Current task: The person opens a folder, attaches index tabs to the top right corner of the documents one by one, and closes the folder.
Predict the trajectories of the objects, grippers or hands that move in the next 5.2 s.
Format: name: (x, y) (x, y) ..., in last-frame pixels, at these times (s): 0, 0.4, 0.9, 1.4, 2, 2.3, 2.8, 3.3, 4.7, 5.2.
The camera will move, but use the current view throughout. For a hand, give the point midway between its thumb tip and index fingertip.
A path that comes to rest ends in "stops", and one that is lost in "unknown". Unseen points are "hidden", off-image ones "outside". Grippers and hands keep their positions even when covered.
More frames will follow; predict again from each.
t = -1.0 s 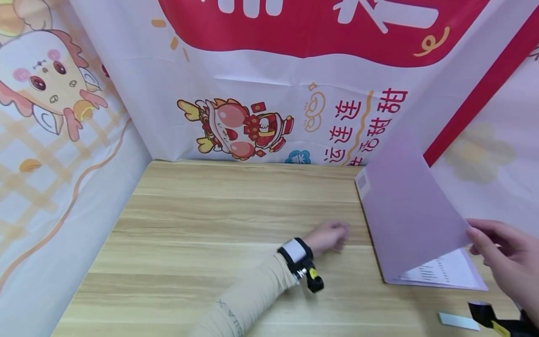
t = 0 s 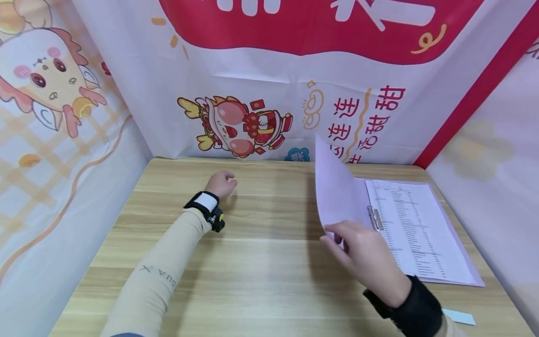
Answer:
purple folder with documents: (383, 223) (378, 222) (368, 221) (341, 223) (315, 224) (315, 225) (312, 224) (313, 225) (304, 232) (303, 230)
left hand: (231, 178) (199, 186) (196, 186) (196, 186) (197, 187) (200, 185) (230, 194) (231, 200) (240, 216) (240, 215)
right hand: (321, 234) (290, 245) (263, 257) (240, 267) (214, 280) (209, 286) (221, 288) (276, 233) (323, 223) (308, 222)

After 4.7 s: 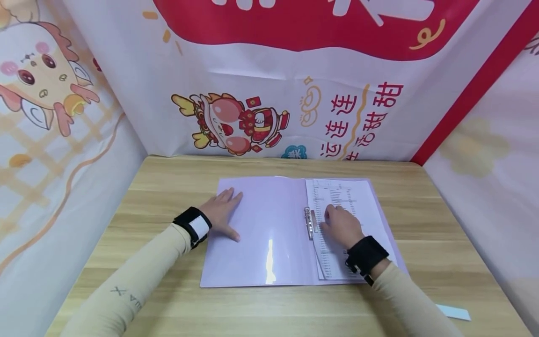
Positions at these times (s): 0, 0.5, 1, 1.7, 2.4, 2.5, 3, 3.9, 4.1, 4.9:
purple folder with documents: (302, 230) (300, 229) (294, 229) (294, 231) (284, 230) (279, 230) (270, 247) (263, 243) (264, 242) (263, 239)
left hand: (237, 215) (236, 214) (230, 215) (230, 216) (221, 215) (217, 215) (204, 233) (206, 211) (216, 214) (300, 294)
right hand: (320, 221) (305, 221) (300, 223) (300, 223) (289, 222) (285, 223) (276, 239) (278, 233) (283, 234) (326, 247)

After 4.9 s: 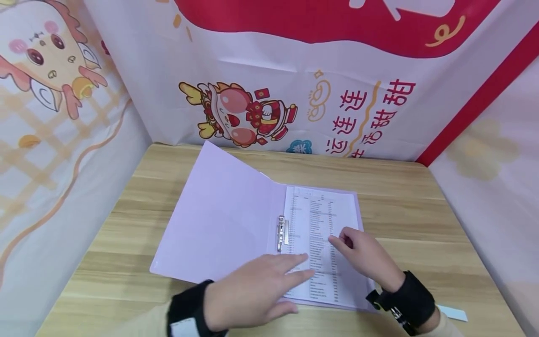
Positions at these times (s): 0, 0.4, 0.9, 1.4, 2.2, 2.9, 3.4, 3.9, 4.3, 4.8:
light blue index tab pad: (452, 313) (452, 313) (452, 313) (446, 310) (447, 310) (446, 302) (444, 295) (420, 277) (384, 263) (344, 255)
left hand: (304, 289) (332, 282) (320, 280) unknown
right hand: (330, 243) (366, 253) (419, 274) (443, 306) (447, 314) (446, 308) (445, 302) (423, 286) (388, 270) (345, 259)

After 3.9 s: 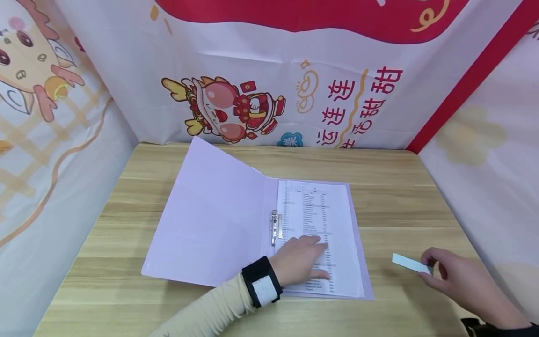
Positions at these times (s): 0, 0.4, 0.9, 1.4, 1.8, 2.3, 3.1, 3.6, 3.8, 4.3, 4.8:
light blue index tab pad: (412, 264) (377, 253) (337, 247) (326, 242) (322, 239) (321, 237) (321, 238) (323, 238) (321, 242) (318, 245) (322, 253)
single light blue index tab: hidden hidden hidden hidden hidden hidden hidden hidden hidden (322, 238) (332, 246)
left hand: (325, 260) (325, 233) (320, 237) (313, 239) (309, 236) (307, 234) (309, 233) (313, 232) (312, 233) (312, 238) (319, 253)
right hand: (415, 272) (381, 259) (338, 250) (328, 244) (324, 237) (323, 238) (328, 242) (329, 240) (327, 240) (325, 242) (333, 240)

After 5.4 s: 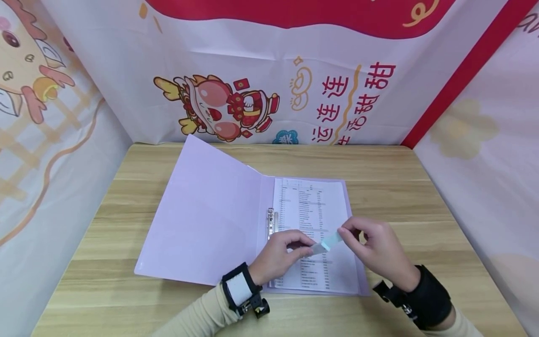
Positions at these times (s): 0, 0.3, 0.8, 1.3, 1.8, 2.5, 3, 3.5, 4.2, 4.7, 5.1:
light blue index tab pad: (317, 249) (316, 251) (318, 252) (319, 269) (326, 294) (323, 302) (321, 305) (308, 302) stops
single light blue index tab: (332, 241) (335, 241) (348, 233) (347, 233) (343, 235) (343, 235) (344, 232) (352, 214) (349, 186) stops
left hand: (312, 248) (312, 250) (311, 250) (316, 270) (314, 292) (309, 302) (310, 310) (331, 246) (327, 179) (332, 199) (331, 202)
right hand: (334, 233) (340, 231) (355, 225) (352, 226) (348, 227) (348, 226) (350, 224) (358, 207) (353, 185) (350, 187) (349, 188)

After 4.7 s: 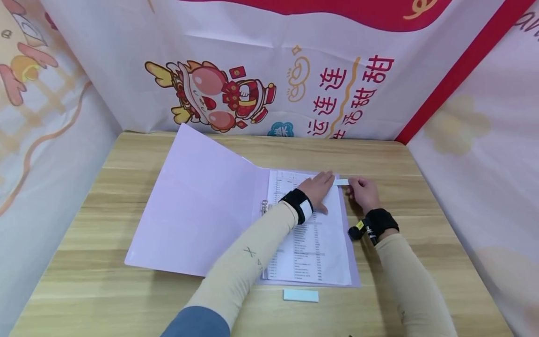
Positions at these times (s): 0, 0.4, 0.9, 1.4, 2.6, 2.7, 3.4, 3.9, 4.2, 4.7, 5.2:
right hand: (344, 182) (344, 182) (344, 183) (344, 180) (332, 183) stops

